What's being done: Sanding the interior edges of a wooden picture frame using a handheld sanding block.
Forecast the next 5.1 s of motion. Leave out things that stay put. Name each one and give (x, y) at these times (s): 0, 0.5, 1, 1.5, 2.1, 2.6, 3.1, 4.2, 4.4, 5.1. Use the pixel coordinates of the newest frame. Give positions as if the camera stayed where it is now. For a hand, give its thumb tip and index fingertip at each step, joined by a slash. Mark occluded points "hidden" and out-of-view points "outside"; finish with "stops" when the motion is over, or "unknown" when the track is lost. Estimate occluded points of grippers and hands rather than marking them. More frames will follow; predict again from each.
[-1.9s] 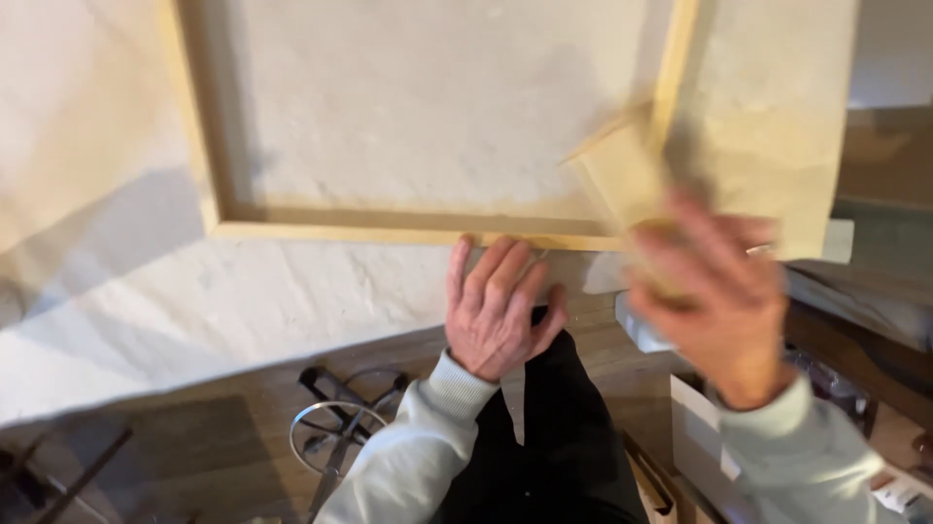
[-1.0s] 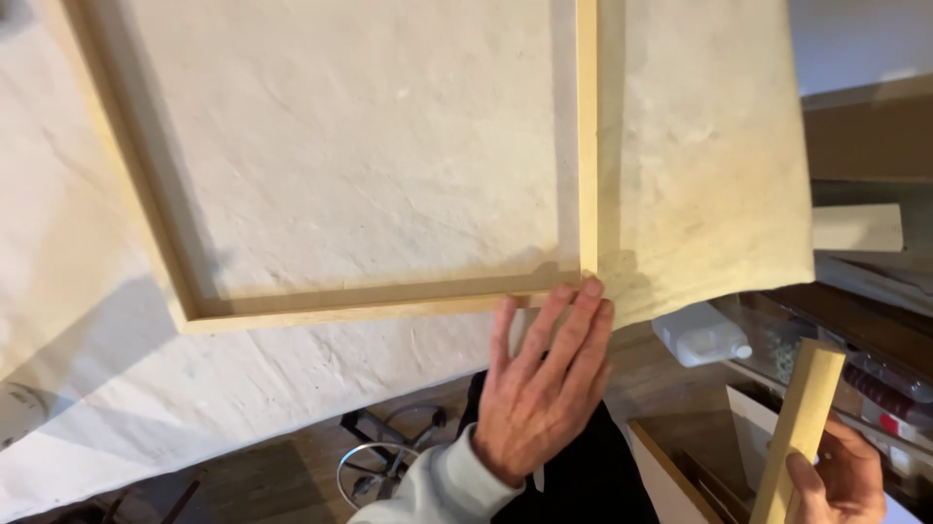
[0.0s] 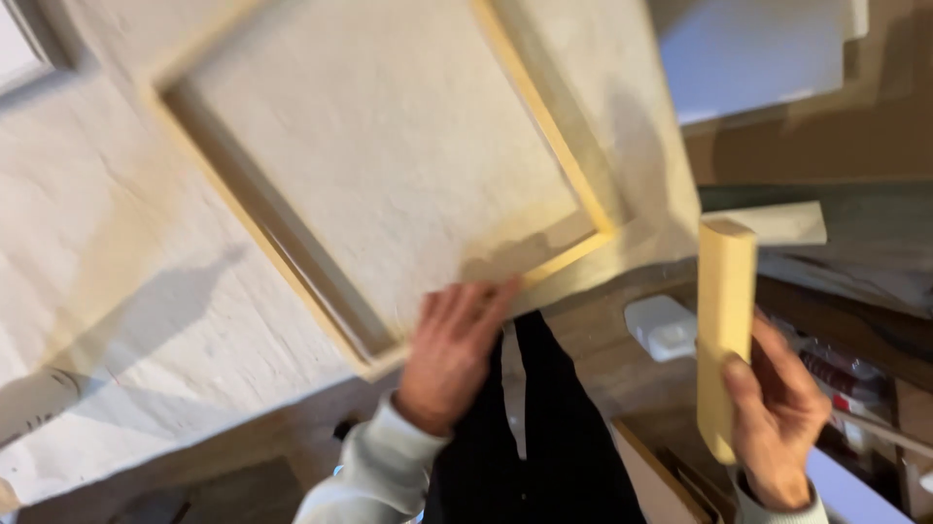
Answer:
rectangular wooden picture frame: (379, 167) (369, 192) (370, 181) (370, 179) (367, 177) (373, 178) (374, 183) (374, 180) (371, 178) (367, 176)
yellow sanding block: (725, 338) (540, 245) (520, 272) (503, 260) (518, 272) (508, 256) (523, 232) (537, 231) (546, 261) (508, 251)
left hand: (483, 322)/(509, 265) (443, 296)/(440, 275) stops
right hand: (727, 358)/(748, 315) (545, 291)/(528, 263) (532, 304)/(514, 292) (521, 300)/(503, 278) (531, 304)/(515, 290) (524, 303)/(510, 277) (528, 289)/(517, 285) (535, 289)/(523, 276) (549, 300)/(537, 281) (523, 304)/(515, 288)

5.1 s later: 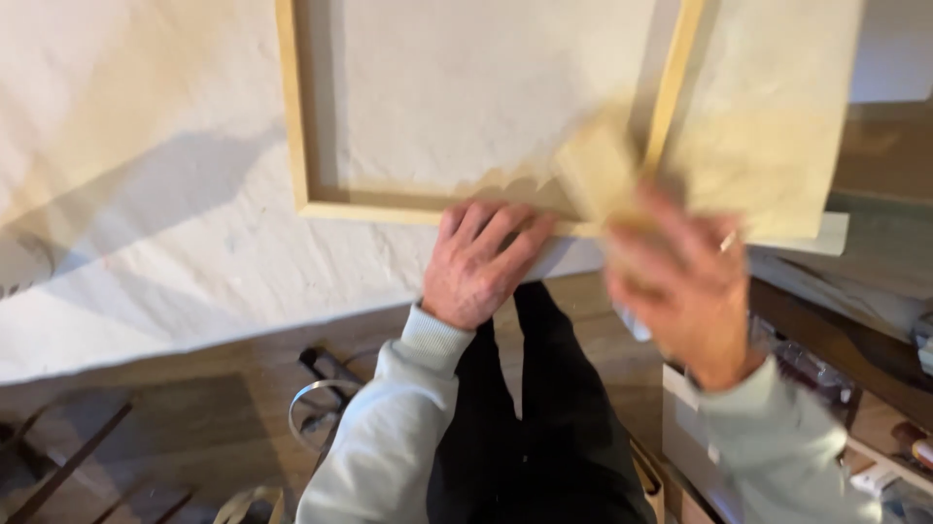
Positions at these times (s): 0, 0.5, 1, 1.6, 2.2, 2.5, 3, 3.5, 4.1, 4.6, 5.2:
rectangular wooden picture frame: (481, 80) (489, 92) (485, 88) (484, 90) (481, 80) (478, 84) (488, 89) (469, 82) (470, 80) (473, 78) (465, 67)
yellow sanding block: (620, 211) (649, 197) (667, 207) (651, 193) (612, 221) (611, 235) (673, 193) (647, 240) (647, 244) (605, 225) (603, 253)
right hand: (621, 276)/(622, 255) (637, 267)/(630, 245) (641, 254)/(642, 223) (629, 264)/(631, 255) (626, 280)/(621, 260) (621, 287)/(617, 276) (635, 249)/(645, 210) (639, 281)/(640, 257) (648, 283)/(644, 277) (626, 284)/(616, 281) (636, 294)/(624, 291)

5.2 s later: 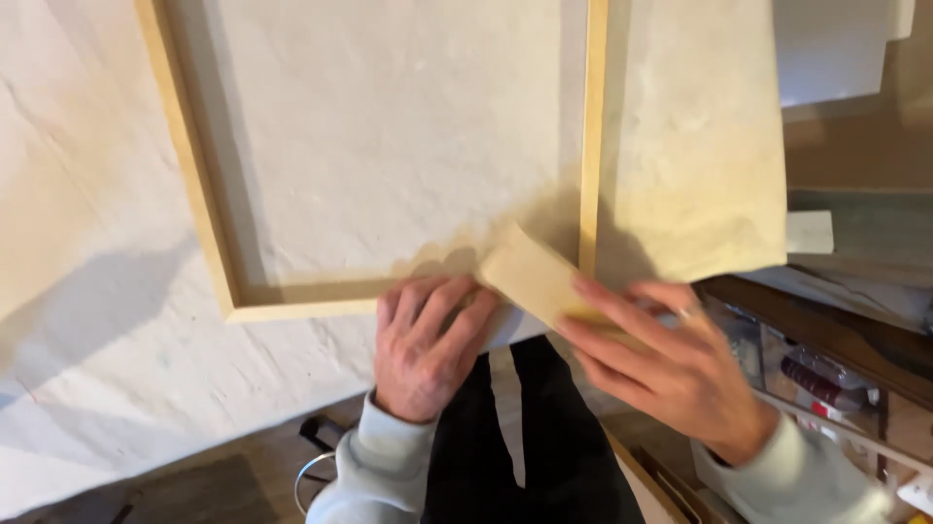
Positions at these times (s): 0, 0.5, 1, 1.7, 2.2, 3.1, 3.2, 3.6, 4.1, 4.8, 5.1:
rectangular wooden picture frame: (397, 138) (412, 127) (421, 133) (413, 122) (418, 128) (412, 128) (406, 121) (420, 134) (405, 134) (414, 142) (417, 140)
yellow sanding block: (566, 298) (589, 266) (629, 252) (574, 291) (600, 250) (575, 267) (587, 305) (615, 252) (592, 288) (604, 240) (601, 239)
right hand: (603, 337)/(590, 337) (605, 330)/(598, 313) (617, 312)/(613, 310) (608, 347)/(598, 341) (605, 324)/(597, 310) (599, 324)/(590, 320) (619, 325)/(599, 321) (614, 307)/(602, 307) (628, 328)/(617, 328) (607, 312)/(600, 308) (604, 315)/(602, 313)

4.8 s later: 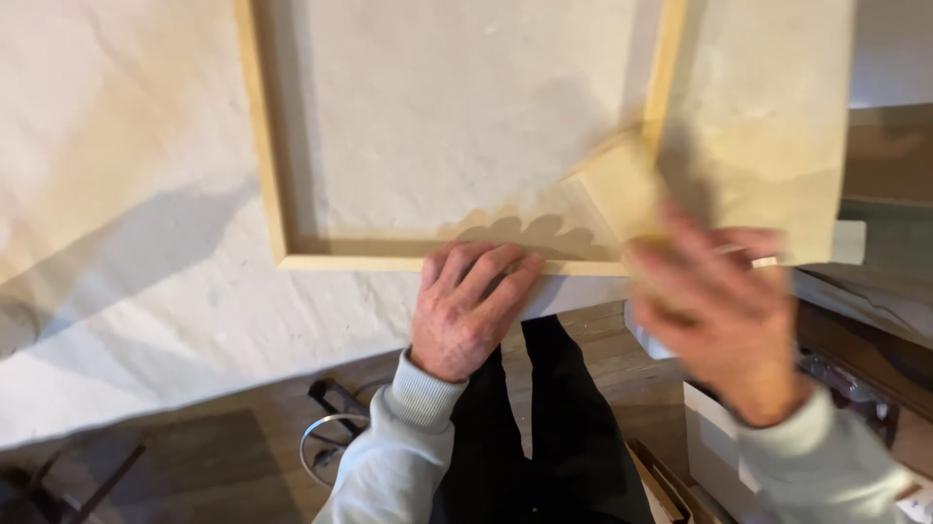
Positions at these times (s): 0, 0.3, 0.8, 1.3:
rectangular wooden picture frame: (459, 114) (463, 112) (472, 107) (453, 82)
yellow sanding block: (641, 226) (639, 225) (678, 250) (624, 289)
right hand: (639, 299)/(633, 294) (635, 302)/(635, 299) (661, 302)/(658, 298) (645, 328)/(638, 322)

